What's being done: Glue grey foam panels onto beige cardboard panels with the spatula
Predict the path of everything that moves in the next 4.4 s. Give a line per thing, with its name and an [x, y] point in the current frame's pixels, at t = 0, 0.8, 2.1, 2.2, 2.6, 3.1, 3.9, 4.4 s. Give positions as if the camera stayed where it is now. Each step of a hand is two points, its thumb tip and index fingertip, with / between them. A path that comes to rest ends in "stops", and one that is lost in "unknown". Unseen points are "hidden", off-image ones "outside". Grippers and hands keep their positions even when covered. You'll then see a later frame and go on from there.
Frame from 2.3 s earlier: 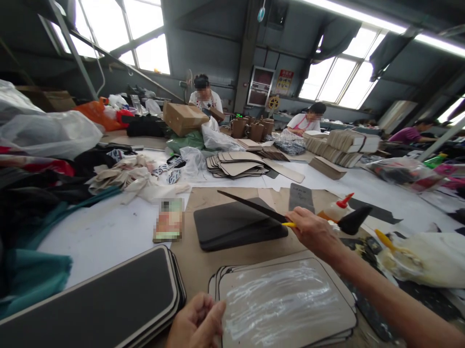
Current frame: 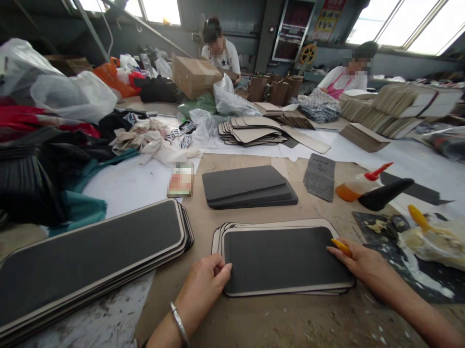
grey foam panel: [285, 259] [279, 263] [274, 266] [277, 267] [279, 264] [273, 268] [280, 260] [271, 243]
beige cardboard panel: [285, 261] [290, 270] [285, 277] [288, 280] [284, 277] [285, 278] [301, 278] [283, 271]
yellow-handled glue spatula: [341, 248] [348, 247] [354, 254] [359, 255] [357, 261] [351, 258] [377, 256] [384, 240]
left hand: [231, 263]/[223, 279] [240, 262]/[225, 267] [232, 262]/[217, 271] [232, 262]/[216, 271] [231, 263]/[220, 269] [233, 263]/[217, 273] [237, 263]/[227, 260] [205, 255]/[203, 247]
right hand: [330, 248]/[330, 245] [339, 250]/[343, 254] [330, 255]/[345, 265] [332, 254]/[346, 266] [328, 263]/[347, 272] [332, 264]/[347, 271] [349, 257]/[357, 262] [346, 237]/[362, 247]

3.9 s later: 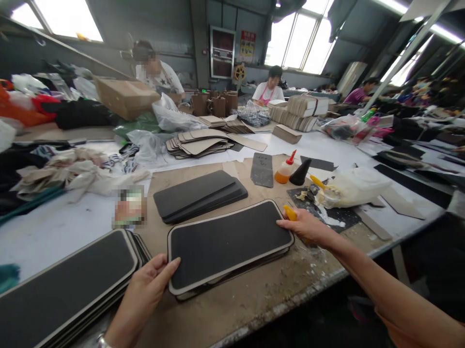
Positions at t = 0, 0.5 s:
grey foam panel: [230, 245] [215, 232]
beige cardboard panel: [230, 246] [210, 238]
yellow-handled glue spatula: [291, 215] [285, 202]
left hand: [188, 260]/[184, 264] [150, 263]/[154, 260]
right hand: [277, 223]/[284, 224] [266, 209]/[278, 212]

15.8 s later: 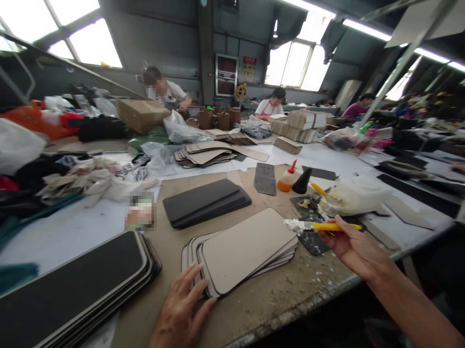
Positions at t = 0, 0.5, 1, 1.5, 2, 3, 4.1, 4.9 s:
yellow-handled glue spatula: [323, 226] [235, 238] [271, 216] [284, 213] [226, 272] [292, 212] [259, 268] [294, 225]
left hand: [209, 299]/[208, 282] [216, 295]/[221, 284] [217, 295]/[220, 282] [216, 296]/[219, 283] [208, 298]/[212, 287] [203, 300]/[208, 289] [200, 298]/[205, 284] [205, 299]/[206, 283]
right hand: [330, 216]/[329, 221] [238, 226]/[239, 231] [270, 207]/[272, 211] [282, 210]/[283, 213] [225, 276]/[218, 275] [290, 206]/[291, 210] [262, 268]/[259, 268] [294, 223]/[293, 226]

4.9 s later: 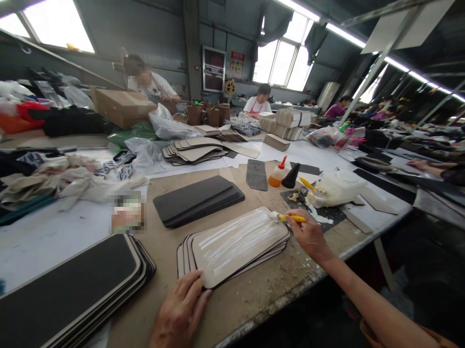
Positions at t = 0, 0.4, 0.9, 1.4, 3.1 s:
yellow-handled glue spatula: [288, 217] [244, 238] [232, 261] [291, 215] [208, 192]
right hand: [288, 216]/[286, 218] [243, 235]/[241, 237] [235, 256]/[231, 260] [292, 209]/[290, 212] [206, 199]/[202, 198]

